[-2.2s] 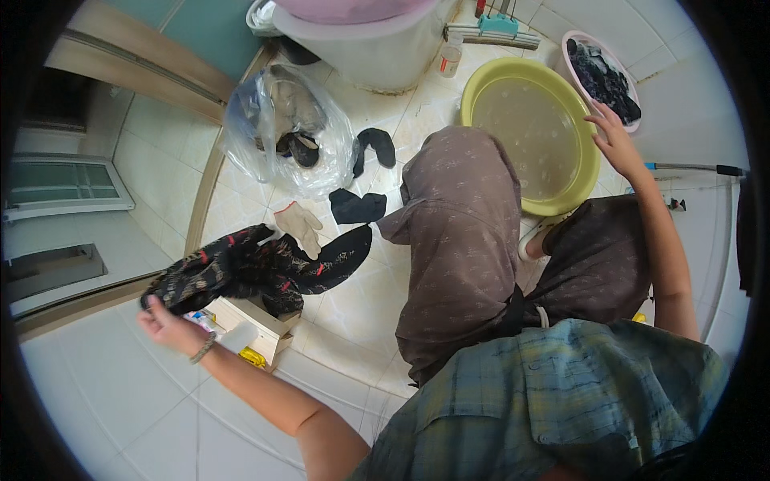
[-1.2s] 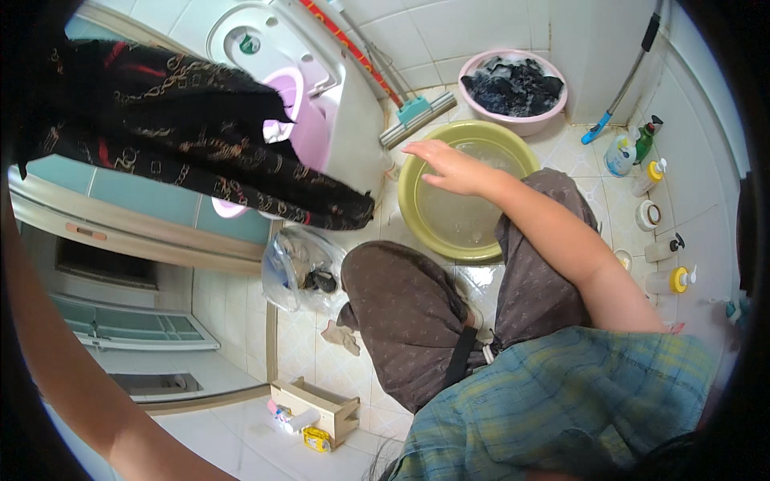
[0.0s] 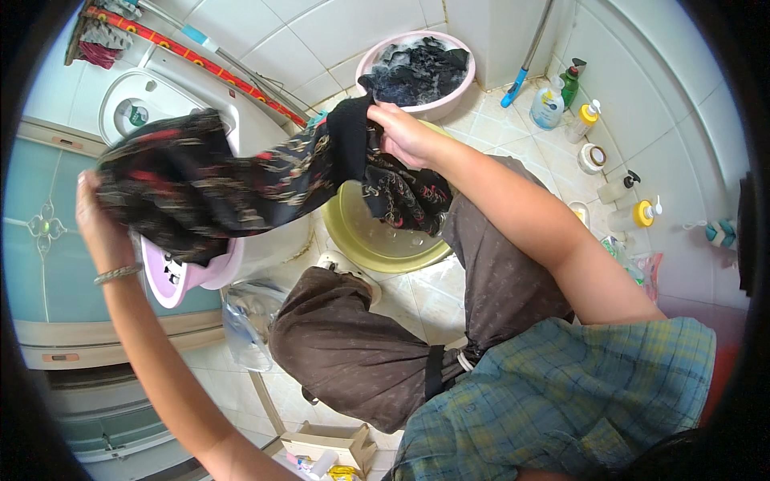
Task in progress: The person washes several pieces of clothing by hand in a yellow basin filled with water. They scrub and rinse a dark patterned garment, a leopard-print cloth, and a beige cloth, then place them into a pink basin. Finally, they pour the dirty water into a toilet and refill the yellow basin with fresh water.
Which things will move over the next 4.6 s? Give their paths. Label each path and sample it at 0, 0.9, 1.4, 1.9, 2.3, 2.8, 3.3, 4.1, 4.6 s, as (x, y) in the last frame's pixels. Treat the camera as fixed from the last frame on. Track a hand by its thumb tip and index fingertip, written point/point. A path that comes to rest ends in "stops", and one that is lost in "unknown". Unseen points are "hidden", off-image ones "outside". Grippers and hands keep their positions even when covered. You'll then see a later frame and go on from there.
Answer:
black chain-patterned garment: (265, 183) (404, 178) (420, 197) (422, 204) (422, 207) (423, 219) (404, 201) (409, 213) (409, 214)
left hand: (90, 177)/(105, 165) (381, 216)/(372, 180) (398, 214)/(389, 193) (397, 221)/(393, 214) (410, 216)/(405, 197) (402, 232)/(396, 219) (366, 208)/(370, 206) (408, 218)/(397, 198) (400, 222)/(392, 208)
right hand: (363, 113)/(346, 118) (429, 178)/(401, 158) (431, 200)/(423, 182) (427, 209)/(422, 195) (432, 207)/(427, 198) (437, 209)/(431, 212) (421, 172)/(423, 172) (427, 201)/(412, 177) (425, 209)/(406, 193)

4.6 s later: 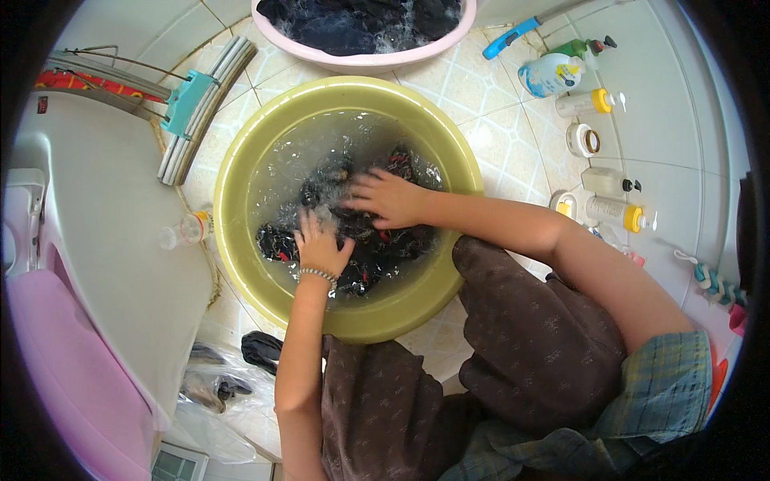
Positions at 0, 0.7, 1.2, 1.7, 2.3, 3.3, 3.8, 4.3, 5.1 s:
black chain-patterned garment: (355, 228) (356, 228) (356, 223) (347, 217) (358, 237) (360, 225) (377, 258) (362, 213) (341, 205)
left hand: (342, 241)/(323, 218) (308, 236)/(315, 225) (352, 261)/(350, 222) (312, 225)/(300, 222) (343, 249)/(317, 218) (334, 263)/(342, 251) (364, 291)/(357, 248) (304, 235)/(294, 220) (352, 239)/(319, 213)
right hand: (381, 220)/(348, 199) (379, 216)/(368, 207) (367, 265)/(355, 268) (374, 169)/(367, 151) (392, 246)/(352, 215) (397, 200)/(370, 177) (371, 191)/(353, 206) (371, 187)/(351, 201) (371, 216)/(353, 177)

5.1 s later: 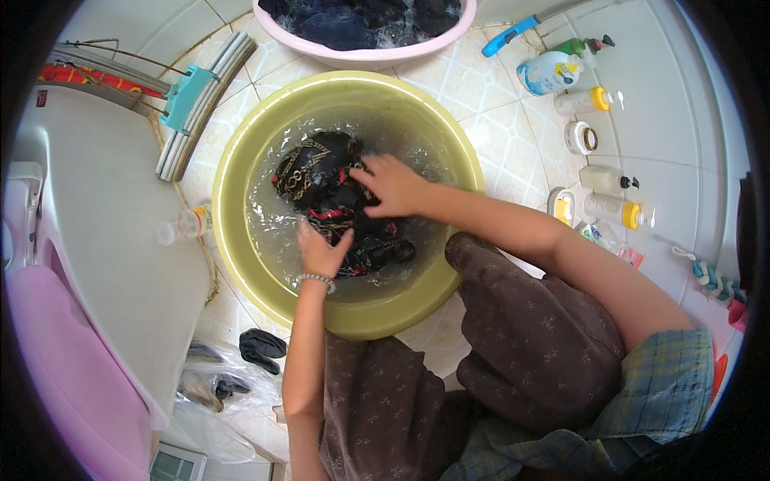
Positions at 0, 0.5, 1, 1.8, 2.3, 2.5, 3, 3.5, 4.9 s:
black chain-patterned garment: (339, 202) (348, 213) (361, 222) (355, 227) (385, 245) (381, 244) (387, 246) (358, 233) (352, 197)
left hand: (351, 236)/(317, 210) (351, 244)/(319, 218) (351, 242)/(335, 225) (315, 223)/(302, 207) (356, 246)/(326, 201) (353, 251)/(325, 215) (360, 260)/(352, 249) (312, 267)/(305, 245) (343, 263)/(338, 239)
right hand: (370, 212)/(352, 174) (381, 216)/(368, 200) (385, 167)/(380, 173) (378, 253)/(375, 235) (389, 245)/(363, 206) (382, 227)/(353, 200) (391, 225)/(369, 213) (404, 194)/(398, 181) (381, 212)/(367, 202)

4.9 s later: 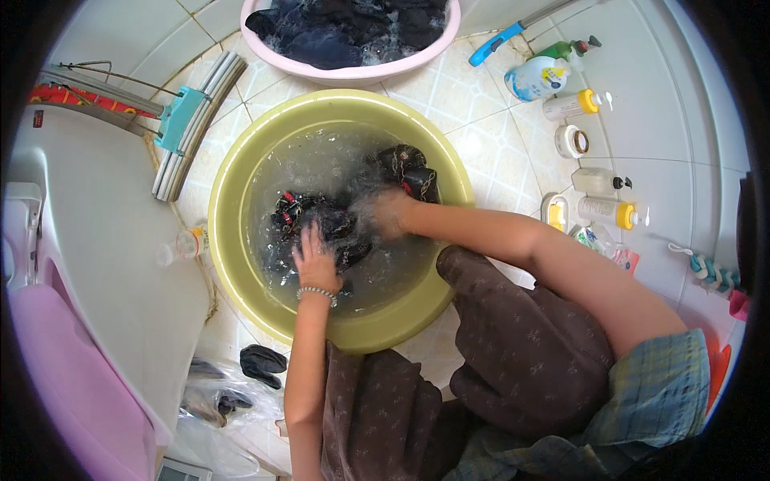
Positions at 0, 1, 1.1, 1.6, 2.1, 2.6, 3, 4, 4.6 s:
black chain-patterned garment: (349, 210) (351, 211) (350, 211) (355, 199) (355, 214) (363, 224) (366, 223) (345, 257) (310, 265)
left hand: (340, 276)/(335, 252) (342, 243)/(321, 232) (340, 243)/(322, 238) (353, 253)/(330, 237) (342, 277)/(336, 263) (357, 262)/(322, 226) (360, 248)/(310, 210) (336, 282)/(334, 264) (227, 274)/(248, 221)
right hand: (378, 225)/(363, 215) (392, 211)/(357, 195) (393, 207)/(358, 187) (373, 220)/(345, 194) (373, 236)/(372, 229) (379, 224)/(344, 193) (378, 204)/(379, 158) (387, 182)/(371, 200) (332, 178)/(311, 212)

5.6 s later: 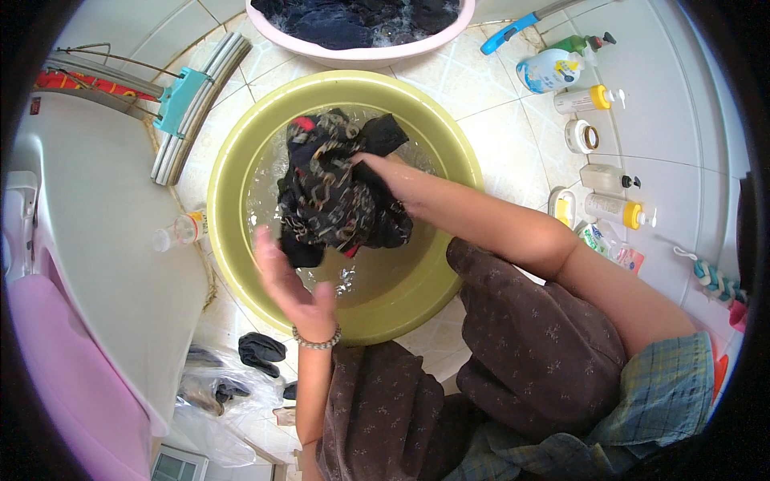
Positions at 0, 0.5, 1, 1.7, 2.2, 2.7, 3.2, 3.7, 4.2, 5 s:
black chain-patterned garment: (337, 186) (321, 211) (310, 254) (293, 275) (293, 257) (320, 202) outside stops
clear plastic bag of clothes: (219, 399) (219, 399) (219, 399) (219, 399) (219, 399) (219, 399) (219, 399) (219, 399) (228, 456) outside
left hand: (324, 273)/(273, 235) (255, 270)/(293, 213) unknown
right hand: (342, 165)/(327, 163) (320, 210)/(304, 162) (324, 272)/(296, 218) (370, 312)/(302, 209) (311, 226)/(304, 226) (356, 153)/(348, 130) outside (579, 171)/(571, 164) (592, 172)/(585, 166) (581, 173)/(574, 167)

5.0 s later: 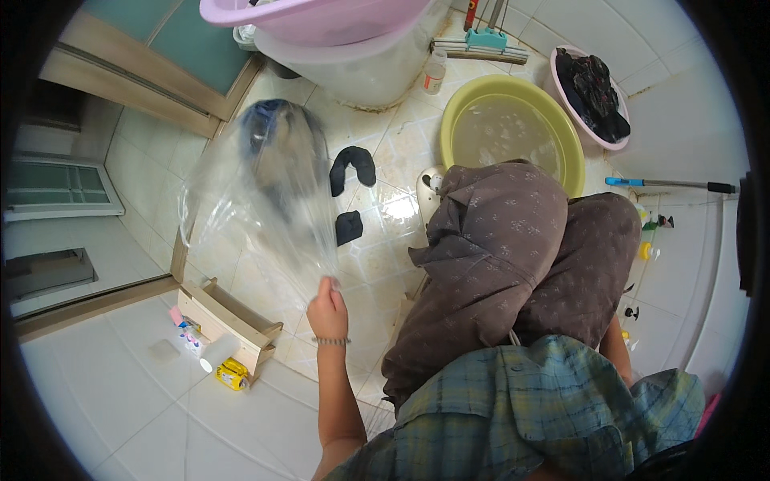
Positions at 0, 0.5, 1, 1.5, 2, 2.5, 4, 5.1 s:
clear plastic bag of clothes: (267, 180) (321, 260) (305, 240) (333, 235) (337, 233) (347, 230) (342, 229) (340, 243)
dirty beige sock: hidden hidden hidden hidden (353, 236) (359, 233) (349, 359) (349, 359)
dirty beige sock: hidden hidden hidden hidden (317, 221) (317, 221) (344, 220) (270, 342)
left hand: (330, 294)/(332, 286) (373, 381)/(370, 377) (324, 260)/(309, 266) (413, 238)/(411, 223) (276, 204)/(274, 200) (353, 203)/(348, 181) (311, 236)/(310, 223) (232, 385)/(217, 368)
right hand: (609, 282)/(607, 279) (637, 239)/(635, 232) (444, 166)/(417, 155) (362, 230)/(348, 223) (373, 168)/(354, 160) (375, 140)/(363, 141) (385, 165)/(381, 164) (382, 169)/(375, 167)

